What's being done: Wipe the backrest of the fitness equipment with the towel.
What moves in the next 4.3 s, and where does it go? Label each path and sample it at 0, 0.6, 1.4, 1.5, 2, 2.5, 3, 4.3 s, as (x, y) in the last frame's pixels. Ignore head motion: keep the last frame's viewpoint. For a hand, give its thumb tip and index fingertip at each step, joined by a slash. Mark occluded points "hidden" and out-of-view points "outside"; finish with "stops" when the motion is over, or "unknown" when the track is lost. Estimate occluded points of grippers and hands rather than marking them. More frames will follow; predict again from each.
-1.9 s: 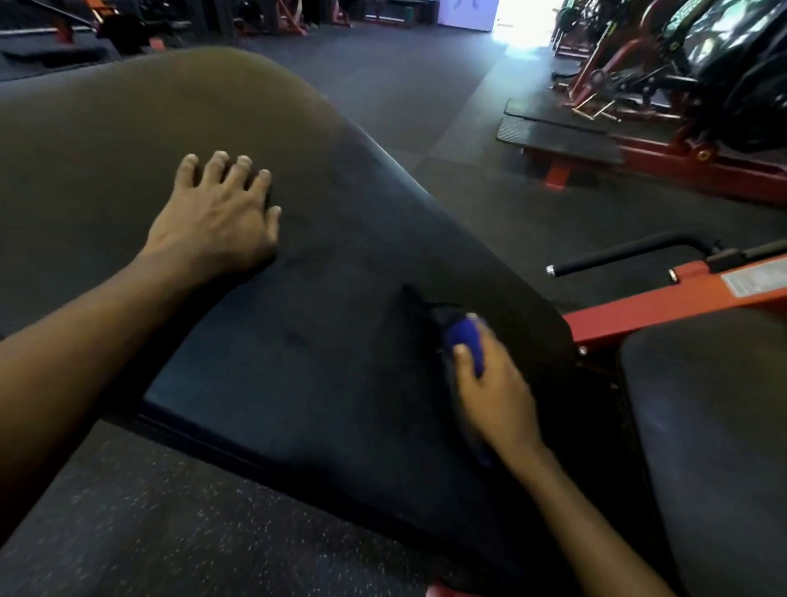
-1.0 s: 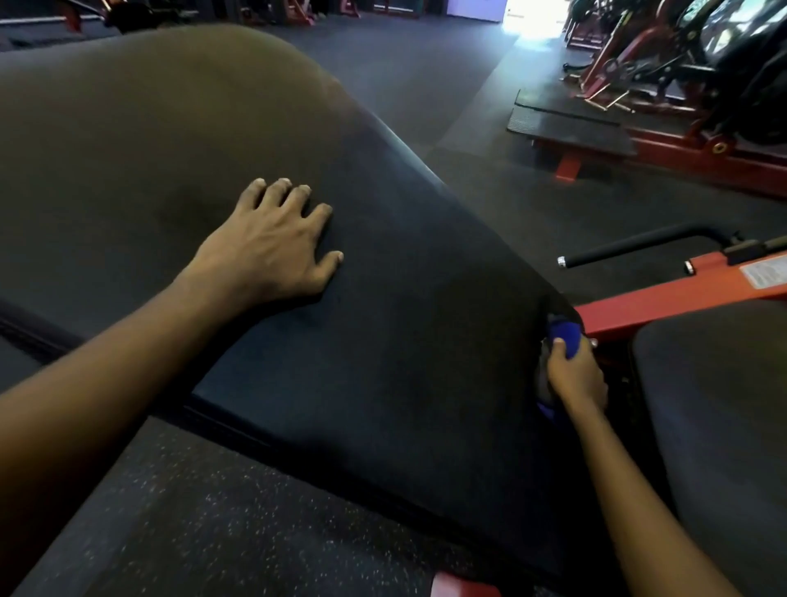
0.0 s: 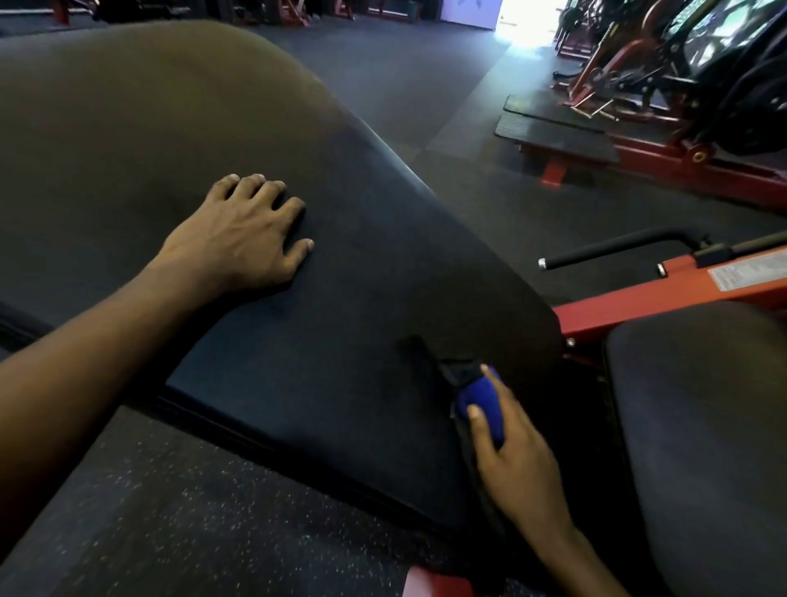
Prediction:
blue and gray towel: (477, 418) (335, 367) (485, 353) (534, 357) (407, 317) (305, 148) (434, 202) (394, 262)
left hand: (310, 239)/(291, 206) (281, 233)/(293, 204) (297, 229)/(293, 204) (298, 229)/(292, 204) (298, 231)/(288, 209) (298, 229)/(290, 206) (298, 229)/(294, 201) (342, 258)/(348, 237)
right hand: (483, 400)/(494, 365) (303, 383)/(314, 316) (492, 341)/(507, 324) (531, 341)/(548, 339) (402, 292)/(415, 259) (291, 138)/(305, 116) (437, 193)/(452, 194) (380, 244)/(404, 228)

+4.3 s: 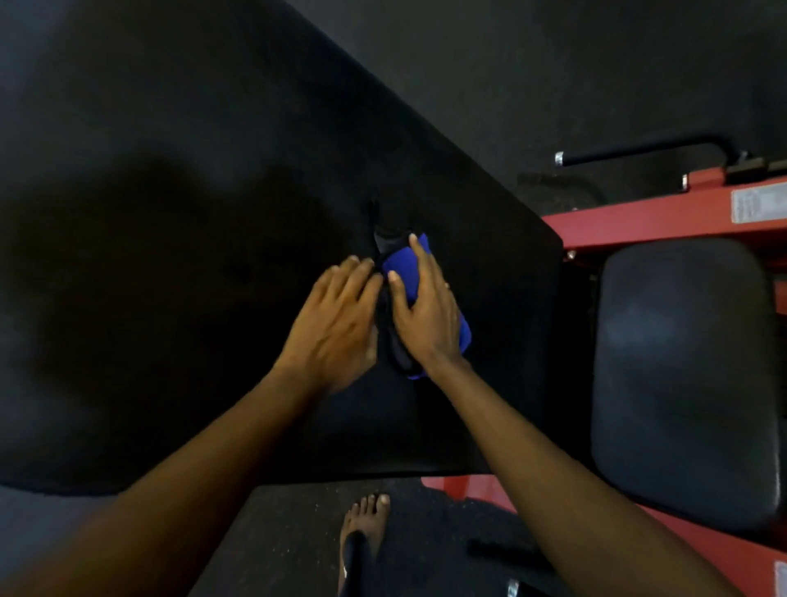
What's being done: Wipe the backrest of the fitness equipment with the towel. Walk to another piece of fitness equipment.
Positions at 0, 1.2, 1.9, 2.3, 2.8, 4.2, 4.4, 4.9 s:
blue and gray towel: (409, 289) (509, 319) hidden hidden hidden hidden hidden hidden
left hand: (366, 321)/(363, 275) (248, 292)/(256, 278) unknown
right hand: (395, 275)/(415, 240) (520, 260)/(533, 249) unknown

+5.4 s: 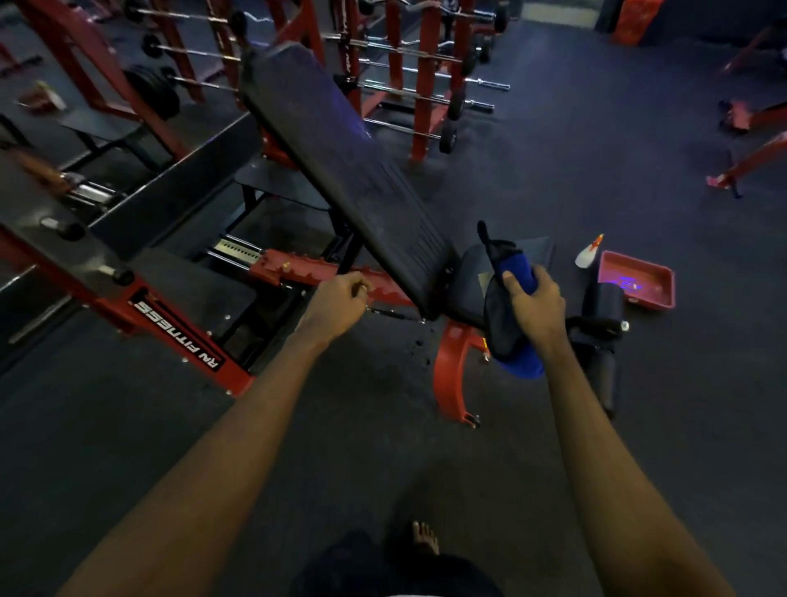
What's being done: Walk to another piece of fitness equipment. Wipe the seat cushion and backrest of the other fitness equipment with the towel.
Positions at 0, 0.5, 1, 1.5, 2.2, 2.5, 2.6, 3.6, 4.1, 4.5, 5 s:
blue and gray towel: (507, 314) (428, 209) (373, 140) (267, 80) (280, 74) (316, 79) (305, 73) (287, 47) (276, 102) (330, 119) (341, 100)
left hand: (361, 289)/(371, 290) (313, 174)/(321, 178) (274, 90)/(278, 93) (242, 54)/(259, 66) (263, 56)/(270, 51) (274, 65)/(273, 46) (272, 64)/(272, 47) (240, 34)/(259, 44) (291, 60)/(301, 49) (295, 60)/(306, 51) (298, 71)/(309, 52)
right hand: (509, 271)/(513, 275) (423, 170)/(431, 175) (366, 109)/(373, 112) (262, 72)/(266, 52) (276, 67)/(287, 52) (314, 59)/(323, 64) (300, 58)/(314, 57) (277, 27)/(287, 28) (269, 93)/(280, 80) (327, 106)/(337, 108) (340, 87)/(348, 94)

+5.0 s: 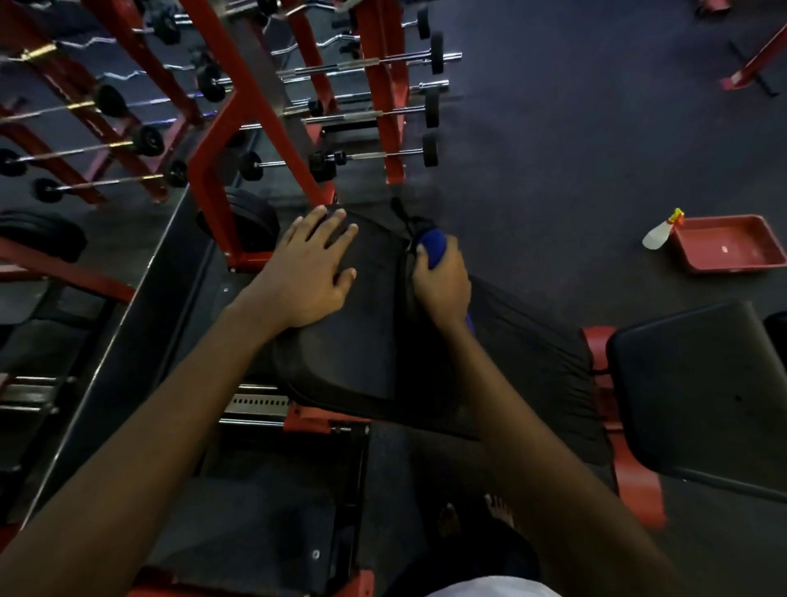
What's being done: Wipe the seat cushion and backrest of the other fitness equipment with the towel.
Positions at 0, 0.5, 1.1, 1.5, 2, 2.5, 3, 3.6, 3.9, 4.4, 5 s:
blue and gray towel: (425, 265) (417, 278) (418, 278) (371, 237) (408, 280) (479, 297) (479, 285) (457, 264) (451, 269) (463, 275) (461, 271)
left hand: (351, 266)/(350, 217) (357, 264)/(350, 219) (357, 261)/(353, 218) (351, 261)/(347, 221) (360, 262)/(357, 226) (366, 251)/(363, 227) (374, 252)/(376, 246) (377, 257)/(378, 243) (380, 260)/(379, 238) (383, 259)/(386, 227) (382, 260)/(386, 229)
right hand: (419, 247)/(429, 247) (412, 260)/(422, 247) (409, 264)/(419, 246) (373, 229)/(381, 214) (400, 279)/(412, 259) (466, 294)/(479, 288) (468, 288)/(482, 277) (447, 262)/(461, 258) (442, 274)/(461, 263) (470, 271)/(483, 258) (457, 268)/(472, 250)

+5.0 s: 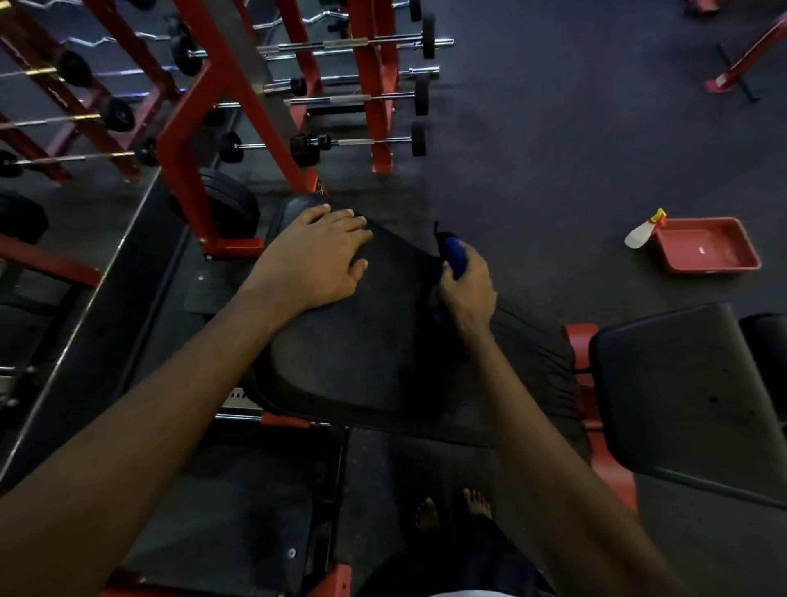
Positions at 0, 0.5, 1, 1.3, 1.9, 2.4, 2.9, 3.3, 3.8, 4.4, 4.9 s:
blue and gray towel: (449, 268) (458, 299) (497, 341) (444, 326) (477, 294) (483, 343) (466, 304) (463, 302) (457, 305) (467, 340) (491, 332)
left hand: (366, 255)/(371, 222) (372, 260)/(374, 227) (390, 274)/(378, 238) (393, 273)/(378, 233) (395, 273)/(378, 231) (395, 274)/(381, 230) (393, 274)/(379, 232) (408, 274)/(401, 243) (418, 275)/(408, 241) stops
right hand: (445, 265)/(461, 247) (451, 301)/(467, 276) (494, 338)/(509, 316) (441, 330)/(449, 288) (481, 299)/(487, 277) (488, 310)/(485, 320) (449, 328)/(466, 300) (455, 323)/(465, 289) (441, 323)/(455, 291) (452, 371)/(466, 336) (473, 349)/(493, 327)

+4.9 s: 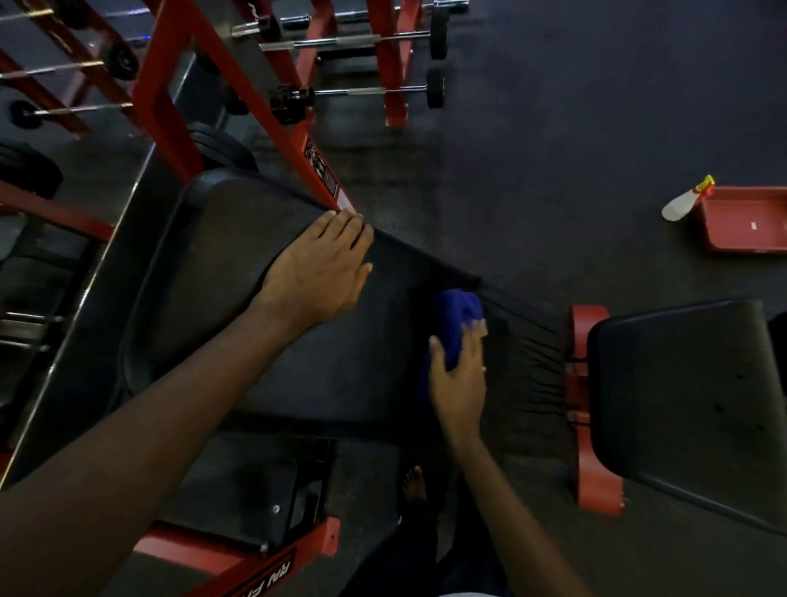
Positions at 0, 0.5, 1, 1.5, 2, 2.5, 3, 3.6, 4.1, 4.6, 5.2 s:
blue and gray towel: (454, 327) (496, 326) (491, 362) (459, 300) (467, 306) (491, 345) (490, 292) (507, 305) (517, 318) (474, 344) (484, 368)
left hand: (365, 262)/(358, 223) (365, 263)/(358, 225) (406, 271)/(400, 237) (408, 272)/(401, 238) (408, 272)/(398, 241) (415, 272)/(419, 241) (414, 273)/(418, 242) (413, 272)/(418, 243) (411, 273)/(418, 243) (407, 279)/(422, 248) (460, 283)/(458, 276)
right hand: (431, 346)/(459, 321) (486, 327)/(513, 322) (489, 367)/(511, 355) (440, 310)/(463, 283) (453, 327)/(475, 307) (489, 348)/(510, 339) (485, 296)/(508, 289) (497, 311)/(512, 305) (507, 324)/(526, 318) (472, 359)/(485, 327) (474, 398)/(493, 366)

